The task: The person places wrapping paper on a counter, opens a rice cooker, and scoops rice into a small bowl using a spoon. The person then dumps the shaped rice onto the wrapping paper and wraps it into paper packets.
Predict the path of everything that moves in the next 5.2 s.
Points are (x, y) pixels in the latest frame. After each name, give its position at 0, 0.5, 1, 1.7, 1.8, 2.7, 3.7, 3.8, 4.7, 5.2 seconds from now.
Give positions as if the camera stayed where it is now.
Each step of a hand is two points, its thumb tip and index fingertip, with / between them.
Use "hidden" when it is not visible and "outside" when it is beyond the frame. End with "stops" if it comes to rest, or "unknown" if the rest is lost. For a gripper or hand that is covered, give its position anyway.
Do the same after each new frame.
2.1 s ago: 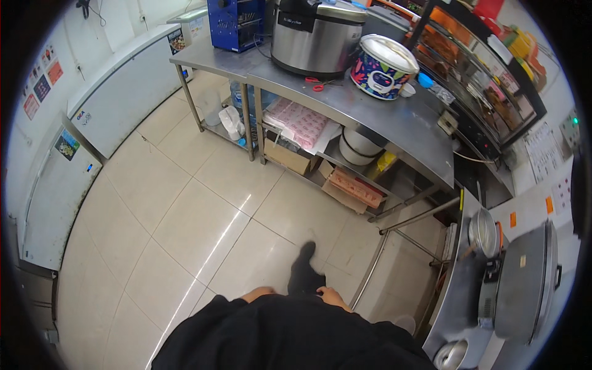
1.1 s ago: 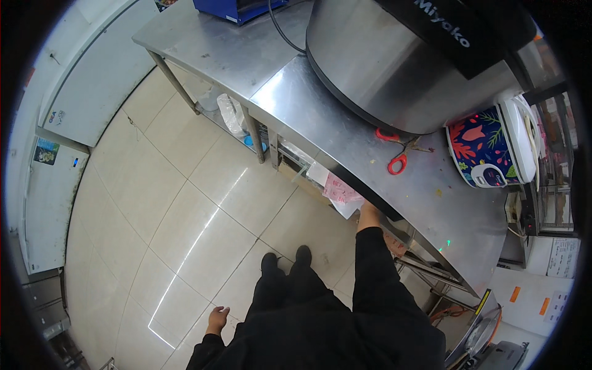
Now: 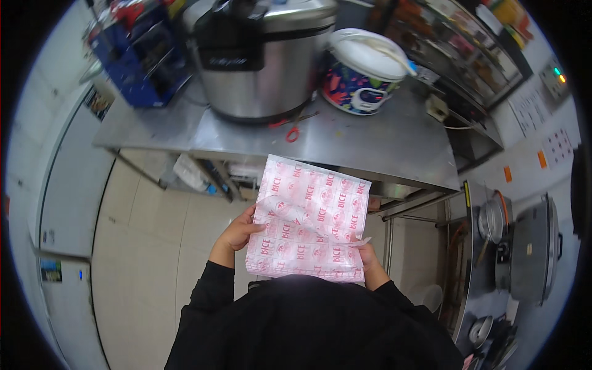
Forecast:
stack of pink printed wrapping papers: (310, 220) (415, 164) (406, 158) (398, 151) (399, 150) (399, 145) stops
pink printed wrapping paper sheet: hidden hidden hidden hidden hidden hidden hidden hidden (439, 119) (462, 160)
small blue bowl: (412, 68) (412, 68) (412, 68) (412, 68) (412, 68) (392, 91) (366, 134) (362, 132) (365, 111) (380, 124)
white rice paddle: (377, 48) (377, 48) (377, 48) (377, 48) (377, 48) (377, 48) (337, 16) (337, 19) (442, 18) (419, 137)
white rice cooker lid: (368, 54) (368, 54) (368, 54) (368, 54) (368, 54) (368, 54) (365, 61) (365, 60) (430, 37) (441, 43)
left hand: (265, 225)/(269, 205) (393, 129)/(394, 137) (392, 139)/(388, 128) (378, 149)/(367, 130) (380, 154)/(366, 130) (423, 102)/(379, 61) (377, 143)/(362, 119) (373, 140)/(356, 115) (374, 124)/(336, 100) (377, 133)/(352, 118)
right hand: (353, 233)/(340, 231) (425, 208)/(420, 198) (422, 186)/(411, 194) (401, 171)/(401, 155) (402, 170)/(401, 156) (413, 79)/(407, 70) (347, 34)/(357, 34) (347, 37)/(356, 36) (441, 26)/(425, 27) (423, 148)/(430, 149)

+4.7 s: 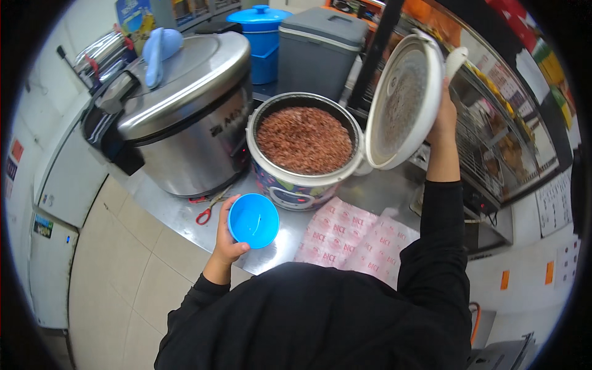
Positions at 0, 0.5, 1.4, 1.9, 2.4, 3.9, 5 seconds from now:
pink printed wrapping paper sheet: (384, 245) (423, 285) (422, 283) (399, 270) (386, 267) (343, 239) (343, 239)
small blue bowl: (253, 221) (276, 235) (317, 260) (317, 258) (310, 242) (300, 261) (252, 150)
white rice paddle: (453, 65) (391, 229) (399, 227) (366, 197) (407, 177) (330, 246) (328, 108)
left hand: (249, 245)/(234, 194) (264, 251)/(266, 211) (320, 277)/(324, 247) (322, 278)/(320, 244) (311, 246)/(306, 227) (296, 263)/(304, 242) (258, 170)/(220, 142)
right hand: (447, 78)/(423, 79) (388, 246)/(400, 248) (401, 251)/(404, 248) (378, 228)/(380, 221) (394, 211)/(397, 211) (328, 275)/(329, 272) (340, 119)/(341, 122)

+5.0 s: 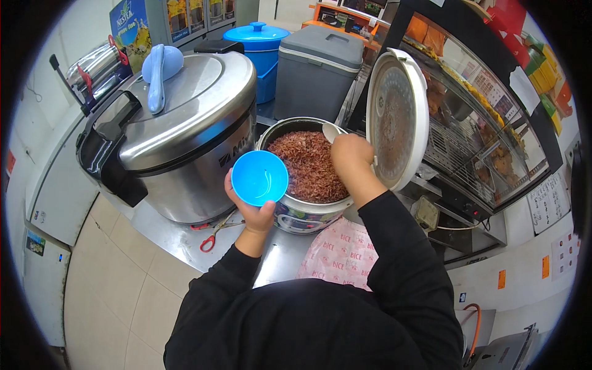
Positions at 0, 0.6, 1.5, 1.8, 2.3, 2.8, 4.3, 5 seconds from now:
small blue bowl: (259, 178) (252, 170) (301, 151) (307, 143) (280, 143) (253, 164) (314, 135) (296, 128)
white rice paddle: (331, 133) (327, 139) (340, 150) (337, 119) (317, 128) (296, 146) (334, 129) (309, 128)
round portion of red rice: hidden hidden (329, 137) (311, 141) (285, 140) (254, 162) (316, 135) (294, 120)
left hand: (271, 202)/(228, 170) (263, 190)/(226, 168) (311, 151)/(285, 128) (310, 133)/(307, 127) (289, 148)/(265, 123) (268, 174)/(224, 161) (319, 138)/(313, 113) (298, 133)/(290, 106)
right hand: (344, 146)/(344, 148) (344, 146)/(344, 146) (348, 162)/(353, 166) (362, 144)/(366, 144) (343, 141)/(345, 136) (319, 152)/(322, 151) (361, 149)/(360, 155) (331, 152)/(332, 150)

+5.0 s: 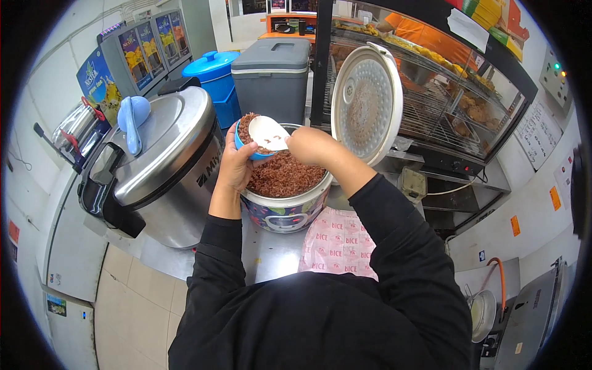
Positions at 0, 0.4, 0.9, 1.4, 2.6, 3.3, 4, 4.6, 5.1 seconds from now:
pink printed wrapping paper sheet: (339, 246) (339, 246) (339, 246) (339, 246) (339, 246) (339, 246) (339, 246) (355, 267) (351, 272)
small blue bowl: (254, 137) (255, 144) (254, 144) (264, 134) (244, 131) (369, 253) (378, 244) (410, 241) (410, 242)
white rice paddle: (270, 134) (278, 150) (293, 148) (283, 108) (287, 109) (296, 159) stops
round portion of red rice: (251, 130) (261, 135) (260, 133) (266, 128) (246, 129) (369, 252) (350, 256) (350, 256) (347, 264)
left hand: (255, 140)/(245, 120) (265, 142)/(235, 113) (264, 136)/(254, 121) (255, 129)/(248, 118) (241, 142)/(230, 118) (329, 284)/(332, 266) (315, 300)/(319, 293) (315, 279)/(312, 274) (301, 294)/(304, 290)
right hand: (294, 149)/(296, 147) (295, 158)/(297, 154) (312, 153)/(311, 151) (307, 132)/(307, 117) (305, 135)/(305, 132) (388, 241)/(364, 239) (379, 245)/(386, 233) (416, 249)/(423, 244) (382, 294)/(382, 290)

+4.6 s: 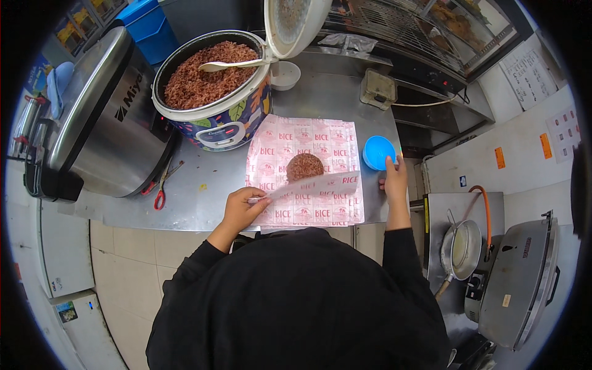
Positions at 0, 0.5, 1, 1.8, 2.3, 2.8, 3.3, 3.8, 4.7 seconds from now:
pink printed wrapping paper sheet: (305, 181) (300, 188) (295, 192) (294, 191) (295, 199) (295, 199) (298, 196) (296, 197) (287, 177)
round portion of red rice: (304, 168) (300, 179) (298, 183) hidden hidden hidden hidden hidden hidden
left hand: (266, 200)/(263, 195) (253, 220)/(256, 215) (263, 186)/(261, 178) (295, 219)/(306, 197) (272, 198)/(273, 198) (265, 202)/(273, 193) (277, 176)/(281, 164) (275, 202)/(279, 191) (266, 161)/(284, 161)
right hand: (386, 162)/(394, 157) (348, 214)/(347, 209) (332, 187)/(337, 175) (320, 189)/(316, 183) (320, 208)/(317, 204) (326, 222)/(318, 211) (324, 191)/(324, 178) (316, 202)/(317, 195) (281, 190)/(299, 158)

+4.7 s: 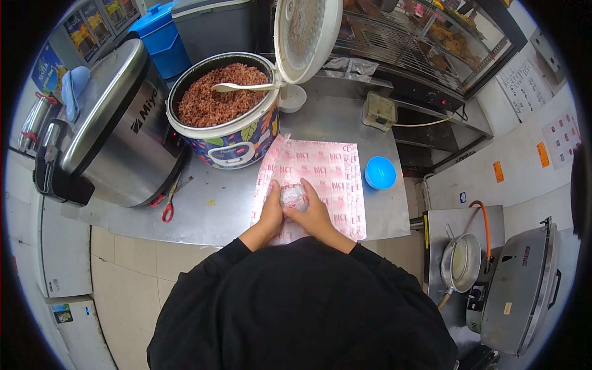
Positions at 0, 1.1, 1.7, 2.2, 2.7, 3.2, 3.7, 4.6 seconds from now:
pink printed wrapping paper sheet: (294, 196) (339, 103) stops
small blue bowl: (380, 173) (380, 173) (380, 173) (380, 173) (380, 173) (384, 159) (184, 160) (171, 116)
white rice paddle: (239, 87) (239, 87) (239, 87) (239, 87) (239, 87) (239, 87) (223, 87) (242, 74)
left hand: (274, 180)/(290, 181) (271, 221)/(262, 200) (273, 228)/(265, 213) (286, 236)/(276, 215) (279, 245)/(280, 215) (277, 222)/(277, 204) (174, 182)/(170, 141) (184, 122)/(146, 125)
right hand: (288, 209)/(305, 178) (316, 102)/(317, 102) (312, 101)/(312, 100) (320, 106)/(322, 107) (370, 233)/(368, 227) (390, 168)/(389, 156) (225, 88)/(230, 78) (261, 70)/(263, 67)

